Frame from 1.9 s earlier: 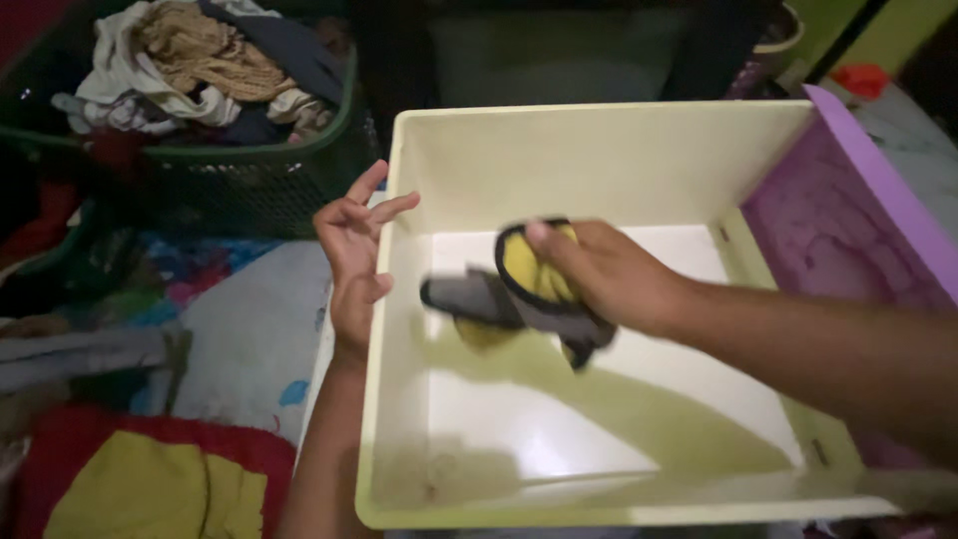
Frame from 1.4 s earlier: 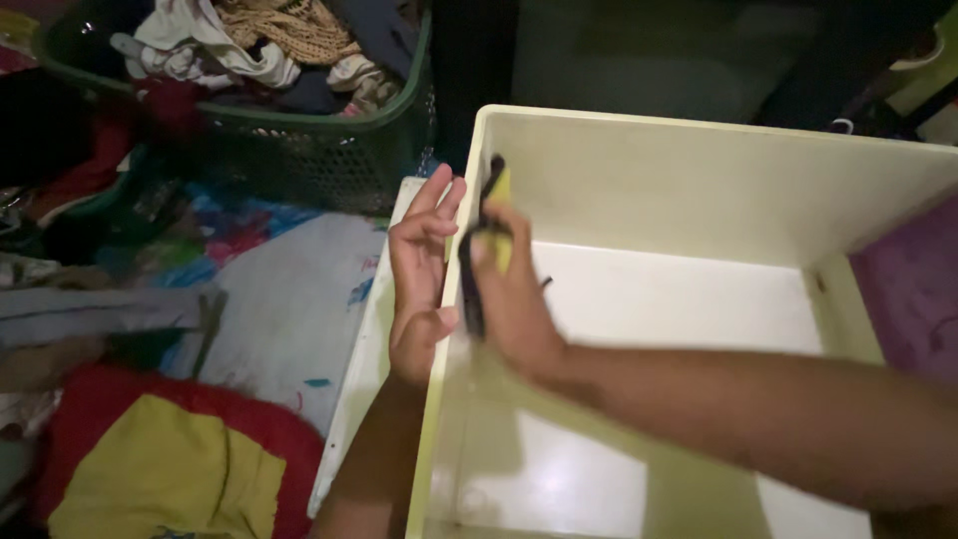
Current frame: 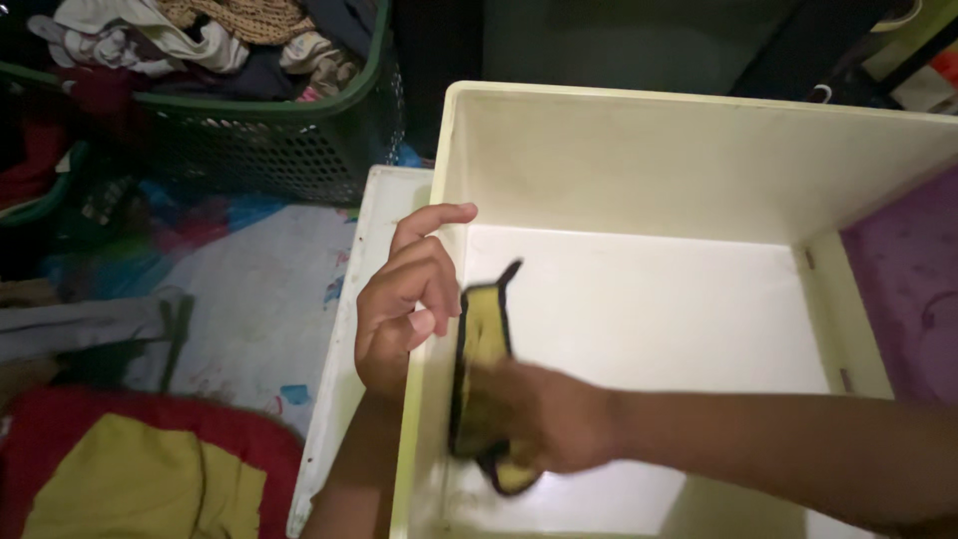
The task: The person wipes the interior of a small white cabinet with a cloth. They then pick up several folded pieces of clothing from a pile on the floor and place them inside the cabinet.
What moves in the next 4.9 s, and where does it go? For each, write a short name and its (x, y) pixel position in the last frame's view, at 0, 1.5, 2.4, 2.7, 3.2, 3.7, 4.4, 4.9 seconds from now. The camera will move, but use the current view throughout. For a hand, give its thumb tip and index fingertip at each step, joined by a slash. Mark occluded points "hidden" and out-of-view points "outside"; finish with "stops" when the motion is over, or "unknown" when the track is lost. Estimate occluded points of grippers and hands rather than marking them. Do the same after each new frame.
cream plastic drawer with purple front: (666, 337) (662, 327) (654, 335) (661, 332) (645, 340) (645, 340) (647, 343) (655, 337)
yellow and grey cleaning cloth: (486, 374) (460, 447) (479, 294) (482, 261) (490, 157) (533, 140) (656, 151) (932, 179)
left hand: (423, 314)/(427, 322) (422, 311)/(426, 319) (425, 301)/(381, 240) (440, 309)/(447, 324) (433, 309)/(436, 325) (434, 312)/(438, 316) (446, 316)/(444, 319) (442, 311)/(447, 316)
right hand: (514, 464)/(467, 430) (504, 535)/(475, 525) (463, 287)/(460, 233) (476, 252)/(474, 208) (522, 209)/(487, 194) (563, 181)/(536, 167) (703, 160)/(642, 181) outside/(916, 214)

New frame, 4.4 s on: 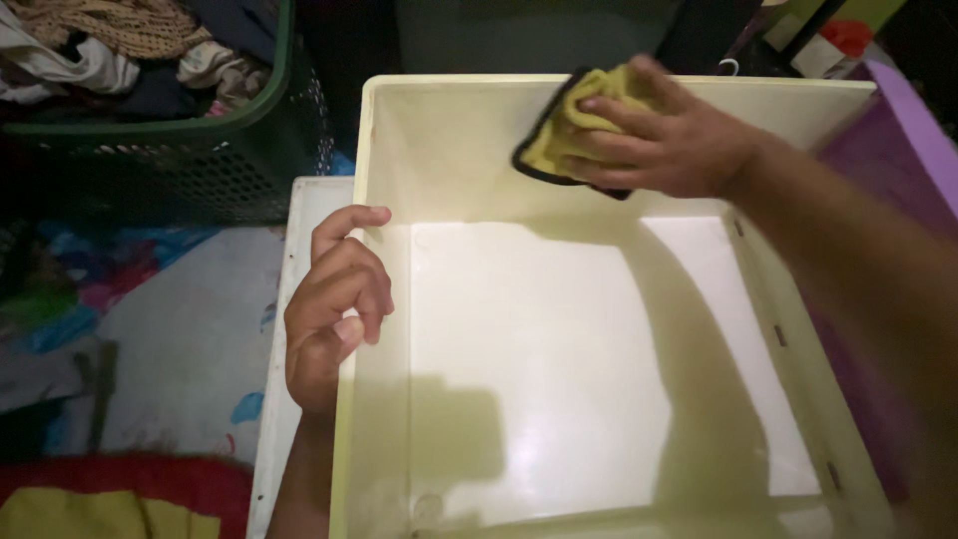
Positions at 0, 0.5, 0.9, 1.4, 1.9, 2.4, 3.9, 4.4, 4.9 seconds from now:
cream plastic drawer with purple front: (591, 322) (597, 315) (595, 325) (596, 326) (585, 321) (596, 325) (626, 309) stops
yellow and grey cleaning cloth: (581, 132) (831, 136) (842, 287) (827, 214) (790, 281) (834, 415) outside (233, 387) (312, 362)
left hand: (369, 323)/(373, 325) (366, 318)/(377, 322) (360, 308)/(368, 320) (373, 310)/(363, 323) (379, 298)/(372, 321) (361, 322)/(354, 329) outside (235, 413)/(187, 350) (378, 449)/(333, 351)
right hand: (626, 137)/(571, 163) (867, 194)/(820, 170) (832, 361)/(824, 340) (857, 308)/(807, 274) (784, 322)/(795, 323) (860, 456)/(831, 459) (800, 536)/(773, 444) outside/(509, 477) outside/(378, 443)

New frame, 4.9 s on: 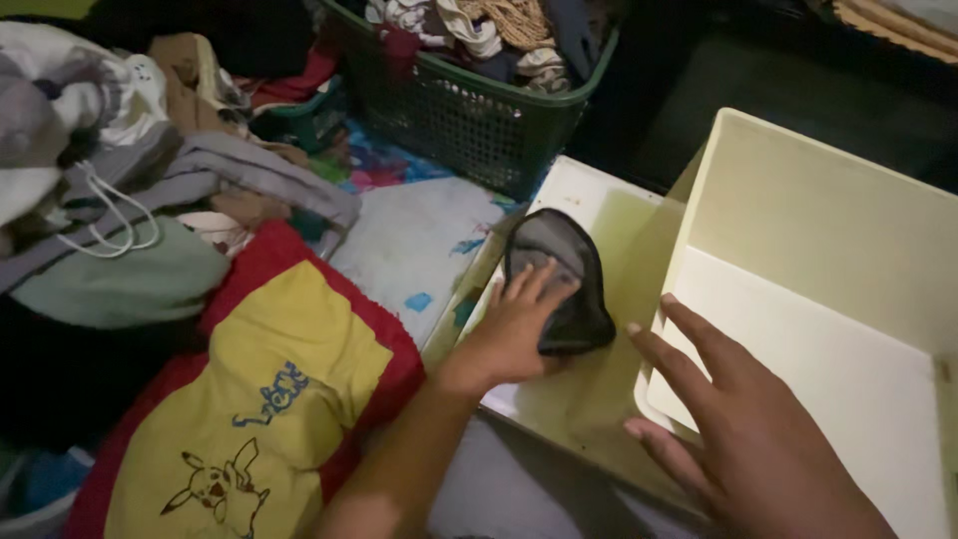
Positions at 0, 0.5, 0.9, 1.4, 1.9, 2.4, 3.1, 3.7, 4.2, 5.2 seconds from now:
cream plastic drawer with purple front: (823, 344) (823, 344) (823, 344) (826, 389) (812, 362) stops
yellow and grey cleaning cloth: (557, 281) (549, 312) hidden hidden hidden hidden hidden hidden hidden hidden
left hand: (572, 366)/(574, 282) (574, 295)/(592, 253) (664, 328)/(683, 251) (626, 336)/(643, 287) (728, 356)/(743, 267) outside outside outside outside outside
right hand: (633, 429)/(641, 338) (649, 447)/(659, 338) outside outside outside outside outside outside outside outside

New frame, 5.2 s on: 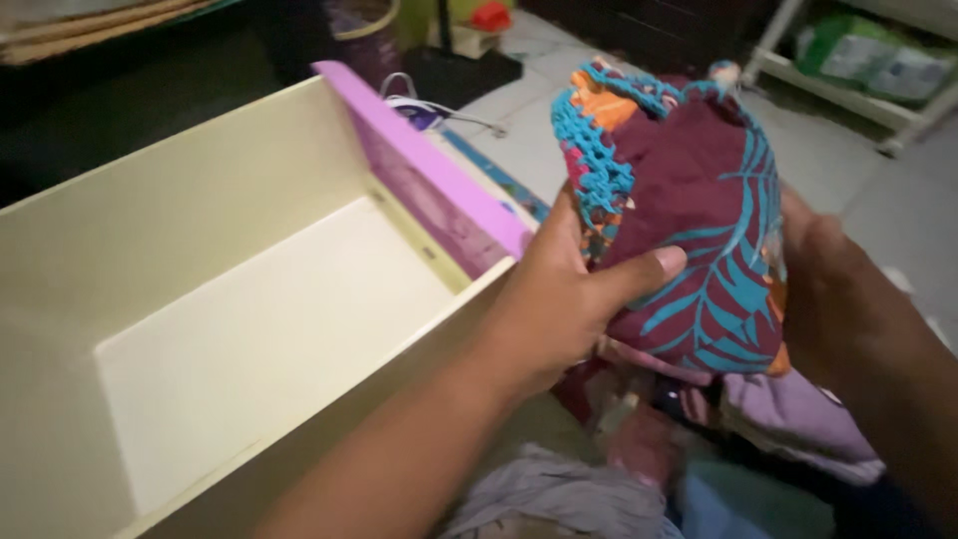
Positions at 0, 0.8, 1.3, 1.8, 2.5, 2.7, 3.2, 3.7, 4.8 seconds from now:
maroon garment with blue leaf print: (681, 225) (212, 264) (117, 263) (148, 322) (173, 340) (174, 338) (160, 349) stops
left hand: (679, 255)/(656, 160) (127, 310)/(102, 242) (48, 293)/outside (76, 326)/(84, 308) (97, 338)/(101, 310) (95, 324)/(96, 307) (168, 283)/(183, 242) (415, 247)/(439, 214) (713, 386)/(703, 388)
right hand: (808, 221)/(719, 191) (182, 263)/(169, 206) (81, 261)/(89, 230) (126, 313)/(117, 284) (148, 339)/(146, 291) (147, 317)/(168, 278) (248, 279)/(256, 244) (455, 216)/(446, 181) (767, 429)/(791, 352)

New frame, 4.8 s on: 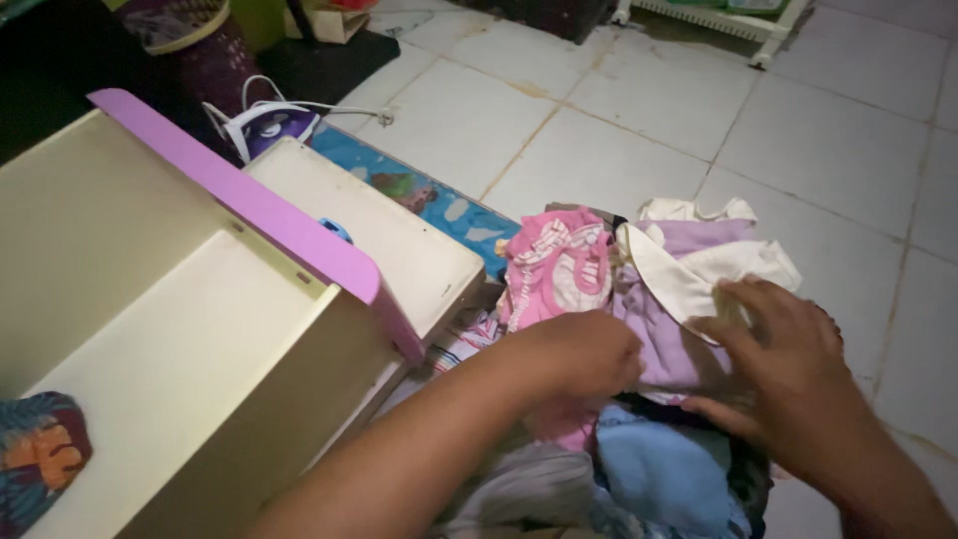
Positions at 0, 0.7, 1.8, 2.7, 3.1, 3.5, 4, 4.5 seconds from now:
lilac garment with white collar: (692, 292) (712, 289) (674, 257) (142, 277) (1, 351) outside (50, 409) (32, 411)
left hand: (635, 365)/(628, 366) (663, 285)/(663, 282) (630, 276)/(602, 201) outside outside outside outside outside
right hand: (691, 403)/(699, 321) (741, 373)/(745, 336) (820, 260)/(697, 251) (70, 325)/(67, 266) outside outside outside (0, 364)/(14, 314)

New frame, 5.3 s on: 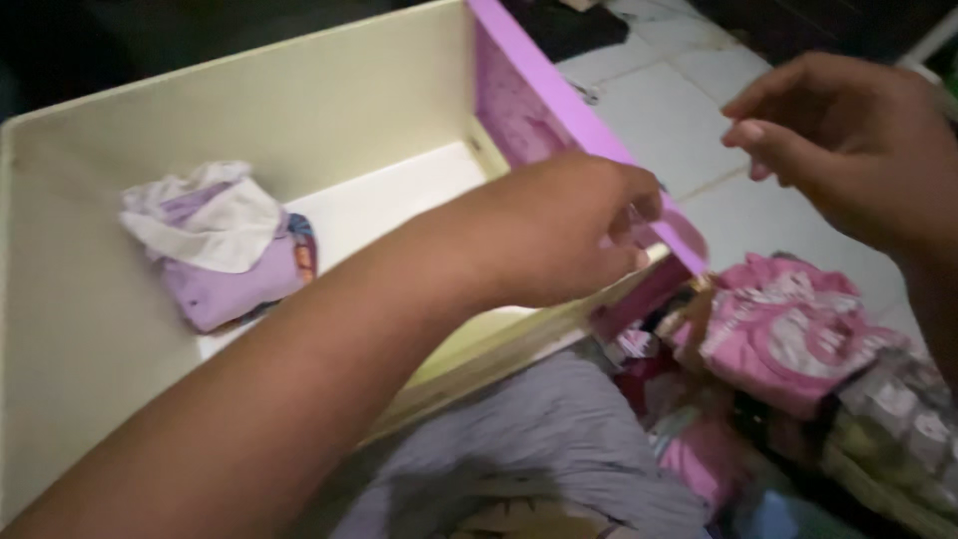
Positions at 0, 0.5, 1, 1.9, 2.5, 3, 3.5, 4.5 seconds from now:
grey bunny-print shorts: (898, 419) (898, 419) (898, 419) (892, 409) (914, 370) (842, 257) (489, 185) (211, 220)
left hand: (621, 252)/(646, 215) (785, 352)/(790, 320) (827, 438)/(827, 422) (865, 395)/(850, 359) (874, 349)/(861, 303) (787, 240)/(768, 182) (416, 150)/(373, 61) (142, 209)/(150, 168)
right hand: (742, 129)/(737, 114) (937, 343)/(929, 330) (884, 467)/(914, 416) (900, 473)/(924, 452) outside (916, 279)/(908, 228) (538, 174)/(544, 129) (236, 199)/(240, 177)

